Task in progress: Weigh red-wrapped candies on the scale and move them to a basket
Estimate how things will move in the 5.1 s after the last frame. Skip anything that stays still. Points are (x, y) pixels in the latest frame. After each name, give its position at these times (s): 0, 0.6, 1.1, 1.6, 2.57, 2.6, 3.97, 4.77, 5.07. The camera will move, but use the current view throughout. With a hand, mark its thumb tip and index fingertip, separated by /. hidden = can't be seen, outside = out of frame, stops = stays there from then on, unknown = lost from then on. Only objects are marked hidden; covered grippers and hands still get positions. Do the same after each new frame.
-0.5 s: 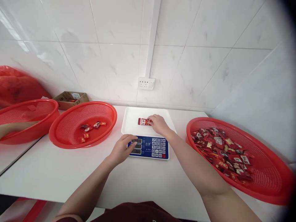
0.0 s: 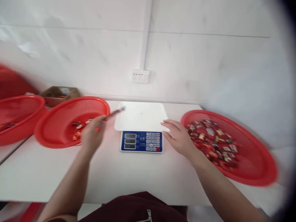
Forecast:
long red-and-white snack packet: (111, 115) hidden hidden hidden (82, 129) stops
left hand: (105, 123)/(105, 118) (141, 140)/(139, 128) (140, 147)/(139, 136) (146, 155)/(151, 145) (143, 153)/(146, 148) (143, 153)/(146, 148) (144, 160)/(149, 160) stops
right hand: (164, 131)/(159, 124) (208, 157)/(197, 143) (208, 155)/(197, 139) (201, 154)/(191, 143) (224, 125)/(221, 126) (225, 124)/(221, 125) (147, 108)/(146, 104) (147, 109)/(149, 106) (154, 108)/(152, 101)

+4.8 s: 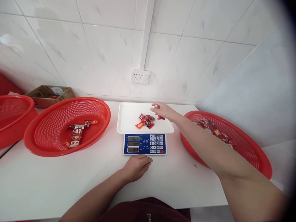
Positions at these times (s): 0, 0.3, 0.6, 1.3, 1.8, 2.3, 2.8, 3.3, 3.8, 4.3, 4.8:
wide red candy packet with pale lettering: hidden hidden hidden (169, 130) (158, 124) (149, 119) (143, 115) stops
orange-red candy with yellow lettering: hidden hidden hidden (164, 128) (156, 140) (148, 154) (151, 156) (154, 162) (159, 167) (150, 143) (139, 121)
left hand: (149, 163)/(153, 163) (149, 164)/(153, 164) (150, 164)/(154, 163) (153, 165)/(156, 162) (151, 161)/(153, 161) (149, 154)/(150, 155) (151, 157)/(147, 157) (153, 160)/(150, 169) (158, 164)/(155, 174) (147, 143)/(145, 152) (141, 122)/(140, 116)
right hand: (150, 110)/(152, 107) (156, 109)/(154, 102) (147, 114)/(144, 112) (156, 118)/(154, 119) (142, 163)/(136, 151) (153, 118)/(151, 113) (150, 161)/(145, 157) (155, 162)/(154, 164) (158, 169)/(155, 168) (157, 176)/(153, 168) (156, 181)/(152, 172)

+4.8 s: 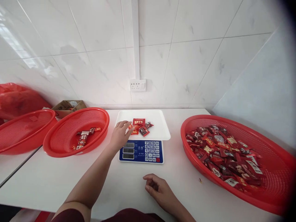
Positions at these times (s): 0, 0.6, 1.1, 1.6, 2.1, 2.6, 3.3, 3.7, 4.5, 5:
left hand: (133, 128)/(133, 123) (133, 166)/(137, 163) (149, 189)/(153, 188) (144, 175)/(149, 174) (122, 143)/(123, 142) (129, 136)/(130, 133) (128, 131)/(129, 128) (133, 134)/(133, 126) (133, 127)/(134, 127) (130, 130)/(130, 127)
right hand: (145, 191)/(143, 180) (147, 184)/(143, 180) (148, 186)/(142, 182) (147, 183)/(142, 180) stops

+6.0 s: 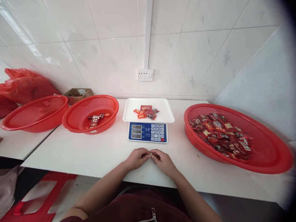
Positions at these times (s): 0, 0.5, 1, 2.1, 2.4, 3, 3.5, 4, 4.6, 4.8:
dark red candy packet with a picture: (155, 111) (155, 111) (155, 110) (158, 109) (159, 109) (159, 110) (159, 110) (148, 123) (143, 131) (143, 132)
left hand: (149, 156)/(150, 157) (148, 154)/(150, 156) (148, 154)/(150, 156) (148, 155)/(151, 157) (148, 155)/(151, 158) (149, 155)/(152, 157) (149, 154)/(153, 156) (145, 140)/(146, 134) (145, 132)/(144, 132) (145, 132)/(144, 132)
right hand: (152, 156)/(148, 154) (160, 123)/(157, 121) (159, 113)/(153, 108) (159, 111)/(157, 109) (159, 110)/(158, 109) (161, 112)/(159, 110) (164, 111)/(160, 110) (156, 126)/(151, 125) (147, 135)/(145, 131) (147, 134)/(145, 132)

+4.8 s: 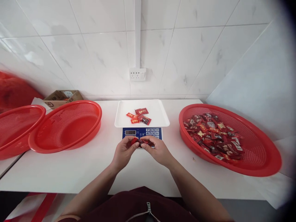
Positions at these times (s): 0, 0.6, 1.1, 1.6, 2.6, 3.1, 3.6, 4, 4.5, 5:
small orange-red candy: (130, 115) (130, 115) (130, 115) (130, 115) (131, 116) (132, 116) (132, 113) (124, 113) (114, 114) hidden
dark red candy packet with a picture: (137, 141) (139, 141) (140, 141) (139, 140) (158, 120) (157, 117) (158, 121) stops
left hand: (139, 142)/(138, 141) (137, 141)/(138, 140) (137, 142)/(138, 140) (137, 139)/(137, 140) (138, 117)/(137, 114) (128, 116)/(133, 113) (131, 116)/(134, 111) (138, 122)/(141, 119) (115, 116)/(116, 113) (94, 120)/(94, 116)
right hand: (141, 144)/(139, 140) (141, 144)/(139, 141) (141, 145)/(140, 141) (141, 141)/(140, 143) (160, 121)/(160, 120) (159, 119)/(159, 117) (161, 123)/(160, 121) stops

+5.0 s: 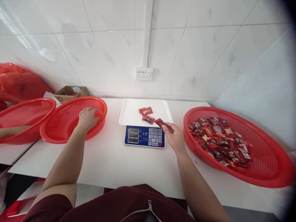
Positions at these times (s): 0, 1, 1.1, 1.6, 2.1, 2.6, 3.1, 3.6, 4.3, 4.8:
black-and-red candy: (148, 120) (148, 120) (152, 121) (130, 106) (110, 111) (93, 116) stops
wide red candy packet with pale lettering: (146, 111) (149, 111) (150, 112) (125, 98) (104, 113) (83, 129) stops
dark red candy packet with a picture: (160, 123) (164, 125) (163, 125) (165, 126) (156, 125) (146, 142) (144, 142) (144, 115) stops
left hand: (99, 116)/(100, 112) (148, 115)/(151, 117) (151, 120)/(150, 121) (130, 108)/(127, 107) (102, 116)/(102, 113) (151, 145)/(149, 146) (148, 144)/(148, 144) (144, 123)/(145, 112) (156, 171)/(163, 172) (156, 171)/(160, 171)
right hand: (163, 125)/(162, 124) (168, 128)/(166, 126) (167, 128)/(165, 126) (169, 129)/(168, 126) (159, 128)/(157, 127) (151, 144)/(152, 151) (150, 142)/(150, 149) (173, 138)/(171, 134) (207, 150)/(201, 144) unknown

